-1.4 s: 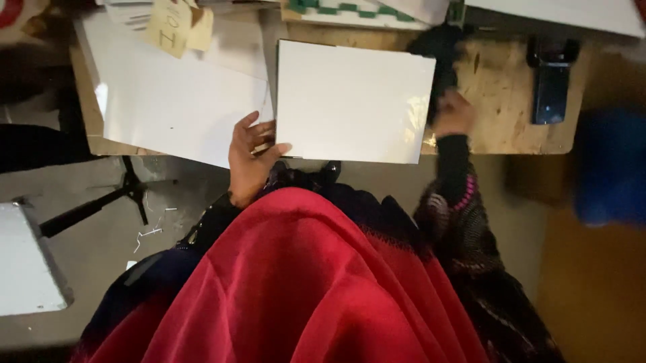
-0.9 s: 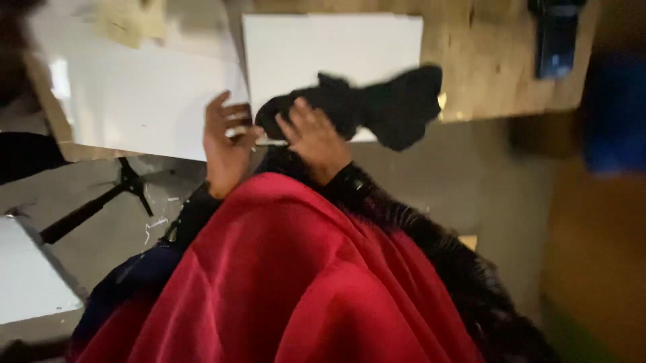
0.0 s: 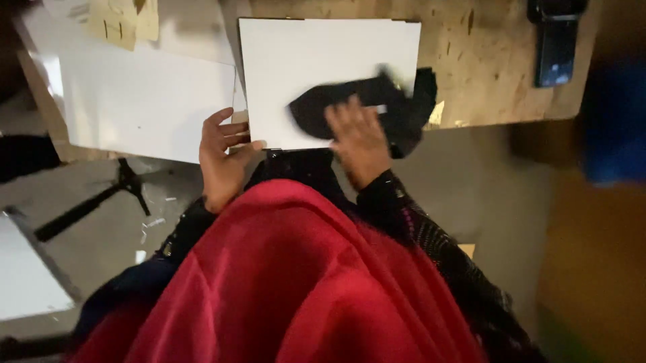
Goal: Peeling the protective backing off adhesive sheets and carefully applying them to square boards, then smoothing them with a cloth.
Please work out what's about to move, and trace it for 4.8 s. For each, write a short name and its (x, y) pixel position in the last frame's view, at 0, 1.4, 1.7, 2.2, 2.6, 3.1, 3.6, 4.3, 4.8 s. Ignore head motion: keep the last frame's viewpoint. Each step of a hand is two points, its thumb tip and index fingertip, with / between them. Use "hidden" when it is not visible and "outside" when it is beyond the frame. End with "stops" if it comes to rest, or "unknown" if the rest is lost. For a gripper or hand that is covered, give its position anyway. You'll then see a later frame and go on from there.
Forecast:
black cloth: (368, 109) (425, 100) (426, 61) (479, 56) stops
glossy white covered board: (328, 76) (328, 76) (328, 76) (328, 76) (328, 76) (349, 80) (369, 82) (441, 62) hidden
stack of brown boards with green and white edges: hidden hidden hidden hidden hidden (252, 64) (272, 90) (257, 117) (298, 79)
left hand: (263, 143)/(230, 110) (374, 146)/(380, 91) (360, 139)/(362, 80) (269, 123)/(251, 84) (242, 107)/(233, 80) (251, 117)/(259, 92) (294, 77)/(257, 96) (177, 172)/(183, 146) (217, 149)/(213, 126)
right hand: (330, 142)/(328, 110) (408, 78)/(417, 86) outside/(459, 11) (505, 36)/outside unknown

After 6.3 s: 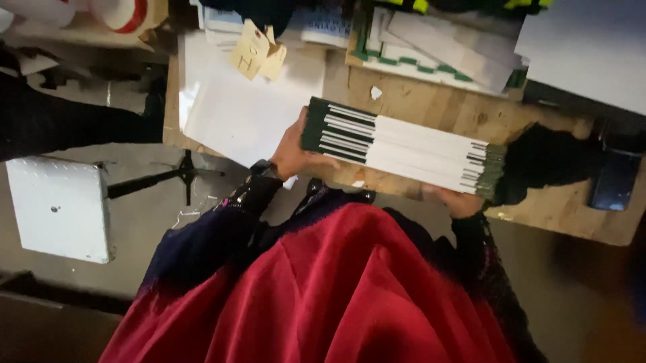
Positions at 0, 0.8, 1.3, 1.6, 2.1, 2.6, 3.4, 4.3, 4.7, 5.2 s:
stack of brown boards with green and white edges: (404, 148) (396, 136) (391, 142) stops
left hand: (343, 163)/(321, 99) (358, 134)/(313, 102) (190, 150)/(157, 115) (50, 196)/(7, 168) (23, 231)/outside outside outside outside outside outside
right hand: (437, 192)/(448, 169) (421, 145)/(457, 140) (444, 147)/(450, 160) (311, 167)/(306, 171) (248, 177)/(246, 181) (226, 184)/(202, 172) (158, 195)/(137, 189) (106, 184)/(101, 181) (143, 182)/(113, 185) (130, 177)/(122, 185)

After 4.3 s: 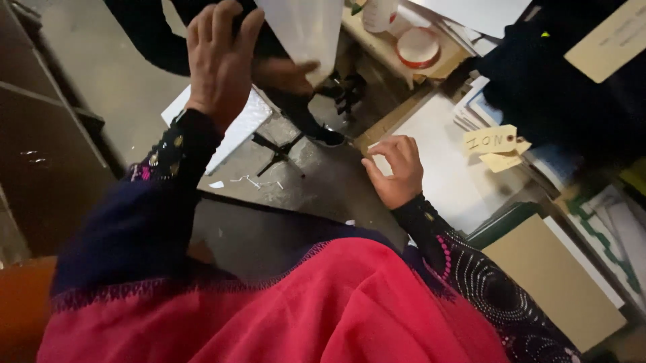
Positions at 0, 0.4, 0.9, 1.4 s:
white adhesive sheet: (305, 30) (313, 88) (358, 109) (553, 252)
left hand: (246, 39)/(258, 16) (255, 75)/(267, 60) (281, 76)/(291, 71) (489, 178)/(497, 152)
right hand: (366, 156)/(372, 153) (356, 165)/(346, 154) (408, 171)/(395, 170) (617, 305)/(632, 315)

